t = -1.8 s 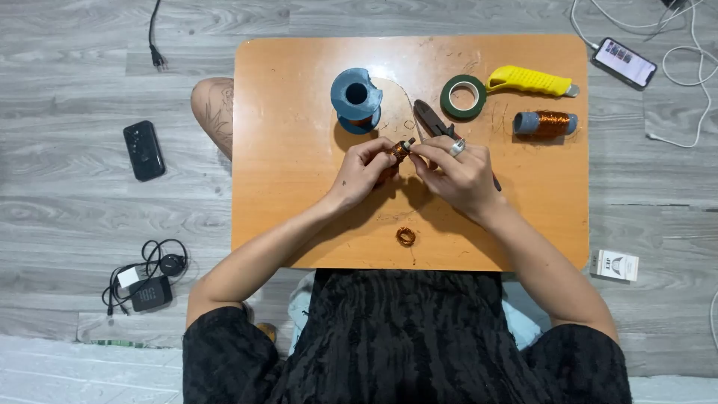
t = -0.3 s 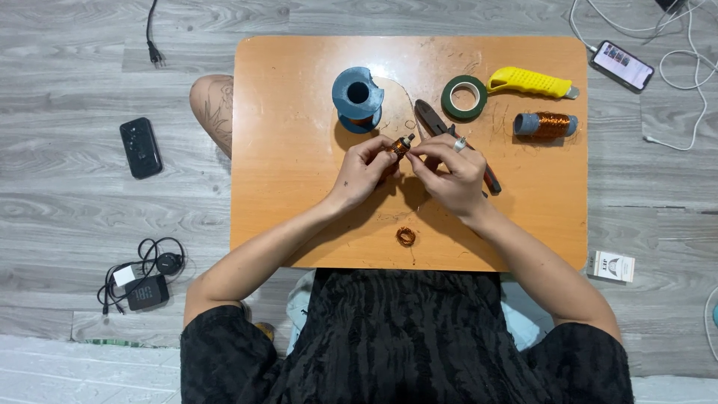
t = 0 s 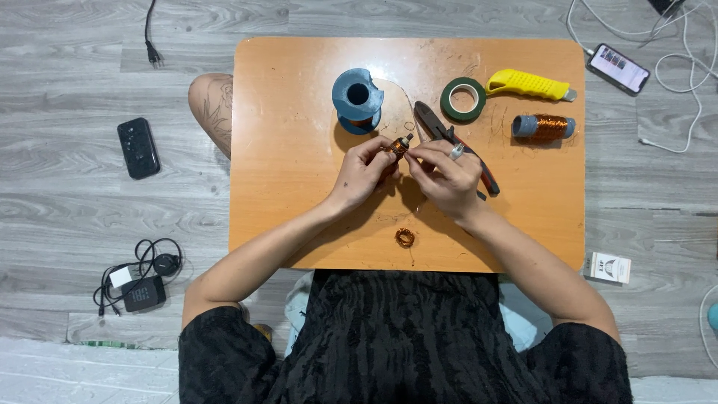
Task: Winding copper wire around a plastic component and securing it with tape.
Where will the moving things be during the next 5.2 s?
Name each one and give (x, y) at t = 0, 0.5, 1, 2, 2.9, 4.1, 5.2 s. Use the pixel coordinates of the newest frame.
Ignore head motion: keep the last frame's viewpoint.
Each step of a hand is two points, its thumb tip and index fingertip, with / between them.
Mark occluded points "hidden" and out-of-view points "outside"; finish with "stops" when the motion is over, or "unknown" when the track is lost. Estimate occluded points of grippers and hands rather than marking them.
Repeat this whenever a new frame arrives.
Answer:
copper-wound rod with metal shaft: (390, 157) (383, 157) (385, 156) (397, 170) (406, 179) (398, 201) (384, 193)
left hand: (392, 154)/(402, 154) (382, 147)/(395, 145) (373, 139)/(401, 138) (396, 178)/(408, 151) (405, 169)/(414, 161) (363, 388)/(383, 395) (489, 238)/(461, 227)
right hand: (407, 151)/(410, 152) (407, 164)/(394, 144) (437, 144)/(428, 120) (456, 143)/(439, 117) (454, 143)/(439, 118) (383, 208)/(387, 188) (398, 189)/(408, 182)

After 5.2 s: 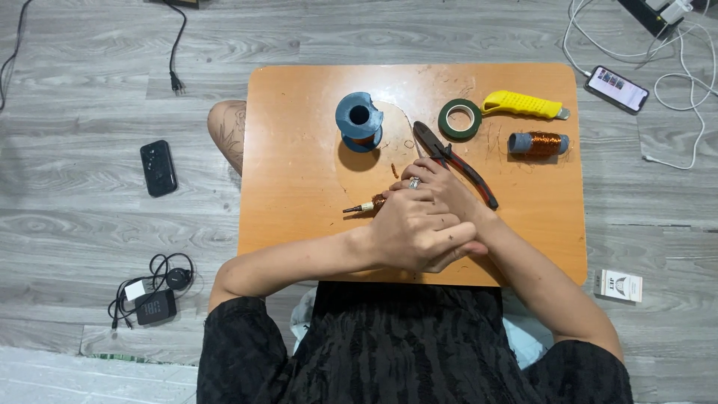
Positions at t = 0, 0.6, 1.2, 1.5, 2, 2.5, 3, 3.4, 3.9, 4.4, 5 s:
copper-wound rod with metal shaft: (384, 202) (388, 204) (412, 191) (423, 165) (416, 173) (410, 171) (417, 163) (416, 167) stops
left hand: (481, 241)/(456, 233) (475, 237)/(488, 229) (371, 156)/(393, 151) (402, 187)/(398, 124) (408, 177)/(410, 149) (411, 187)/(410, 145) (399, 167)/(400, 131) (406, 174)/(404, 137) (408, 178)/(405, 143) (401, 176)/(403, 152) (399, 179)/(398, 157)
right hand: (397, 199)/(408, 193) (390, 204)/(383, 196) (408, 204)/(404, 181) (410, 181)/(420, 150) (401, 187)/(408, 158) (395, 184)/(407, 153) (399, 180)/(427, 139) (402, 179)/(428, 147) (410, 172)/(430, 161) (413, 173)/(428, 165) (414, 172)/(420, 163)

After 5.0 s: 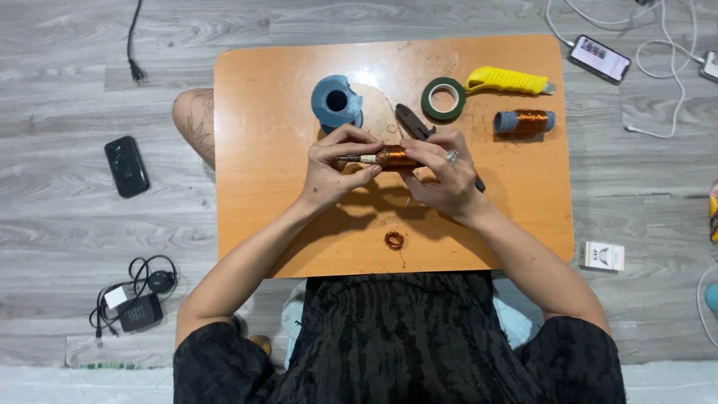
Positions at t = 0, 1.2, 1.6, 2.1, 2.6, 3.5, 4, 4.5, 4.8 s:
copper-wound rod with metal shaft: (399, 158) (371, 165) (362, 162) (362, 153) hidden hidden (328, 93) stops
grey plastic tube wound with copper wire: (524, 122) hidden (523, 118) (480, 98) (520, 74) (502, 84) (403, 132) (388, 154) (378, 155)
left hand: (383, 166)/(380, 143) (390, 177)/(369, 162) (366, 168)/(354, 149) (364, 158)/(352, 138) (289, 77)/(285, 85) (345, 90)/(344, 79) (401, 153)/(396, 105) (399, 158)/(401, 133) (400, 157)/(396, 124)
right hand: (398, 158)/(403, 149) (461, 121)/(464, 107) (528, 135)/(526, 103) (480, 119)/(481, 79) (509, 94)/(533, 57) (491, 108)/(520, 64) (398, 157)/(422, 87) (424, 133)/(440, 77) (444, 102)/(442, 96)

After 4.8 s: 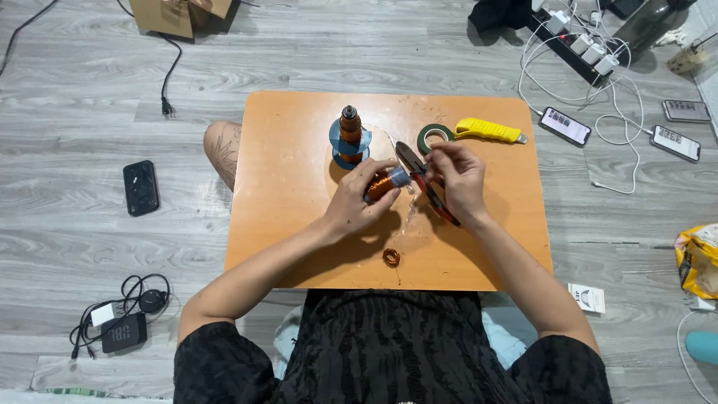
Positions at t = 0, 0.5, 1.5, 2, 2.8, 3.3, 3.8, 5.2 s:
grey plastic tube wound with copper wire: (386, 183) (367, 168) (344, 160) (336, 154) (266, 115) (204, 103) (353, 168) (368, 165)
left hand: (401, 190)/(399, 163) (382, 171)/(378, 144) (362, 165)/(353, 138) (350, 158)/(339, 132) (262, 109)/(260, 95) (190, 95)/(198, 92) (374, 170)/(366, 147) (382, 170)/(372, 144)
right hand: (437, 151)/(436, 146) (526, 123)/(527, 120) (494, 128)/(503, 110) (414, 174)/(436, 115) (460, 146)/(456, 152) (517, 116)/(511, 120) (487, 168)/(492, 139) (441, 169)/(422, 170)

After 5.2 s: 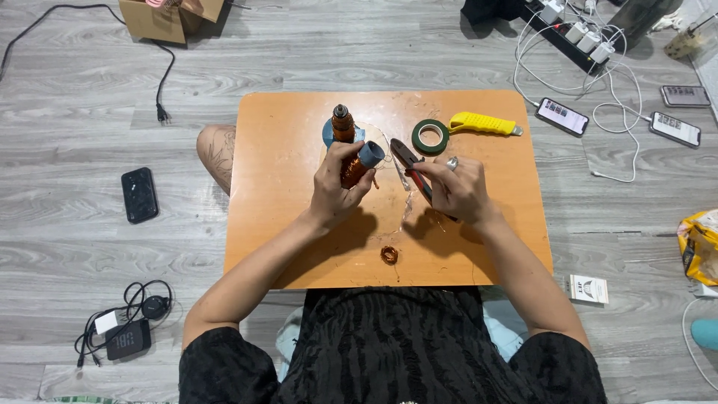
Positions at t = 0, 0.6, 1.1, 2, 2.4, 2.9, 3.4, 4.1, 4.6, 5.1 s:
grey plastic tube wound with copper wire: (360, 164) (369, 165) (363, 159) (366, 163) (373, 170) (376, 173) (370, 167) (372, 166) (370, 160) (349, 142)
left hand: (375, 168)/(364, 142) (383, 171)/(375, 144) (381, 165)/(371, 136) (380, 165)/(378, 144) (387, 173)/(386, 152) (388, 176)/(388, 155) (380, 166)/(382, 150) (374, 164)/(383, 154) (367, 161)/(376, 142) (339, 138)/(349, 122)
right hand: (434, 164)/(415, 166) (448, 153)/(429, 146) (463, 145)/(451, 134) (448, 146)/(428, 140) (451, 145)/(424, 147) (424, 161)/(405, 160) (388, 191)/(389, 192) (382, 207)/(385, 207) (408, 224)/(414, 230) (406, 291)/(418, 289)

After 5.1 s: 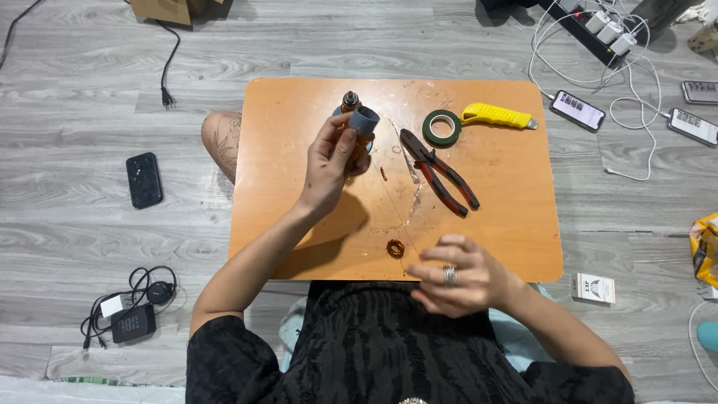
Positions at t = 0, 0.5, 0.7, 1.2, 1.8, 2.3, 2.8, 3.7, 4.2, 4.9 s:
grey plastic tube wound with copper wire: (358, 135) (325, 117) (344, 128) (386, 172) (394, 183) (375, 151) (368, 143) (388, 164) (381, 157) (371, 152)
left hand: (348, 130)/(359, 113) (312, 112)/(322, 98) (332, 122)/(348, 111) (394, 177)/(403, 155) (404, 193)/(400, 134) (385, 159)/(388, 130) (361, 142)/(367, 116) (395, 169)/(392, 136) (391, 161)/(389, 135) (380, 157)/(387, 132)
right hand: (412, 288)/(425, 286) (489, 262)/(485, 264) (521, 185)/(523, 185) (424, 190)/(423, 128) (429, 157)/(433, 152) (468, 146)/(470, 152) (436, 155)/(438, 157) (408, 173)/(412, 156) (442, 148)/(442, 146) (541, 110)/(539, 114)

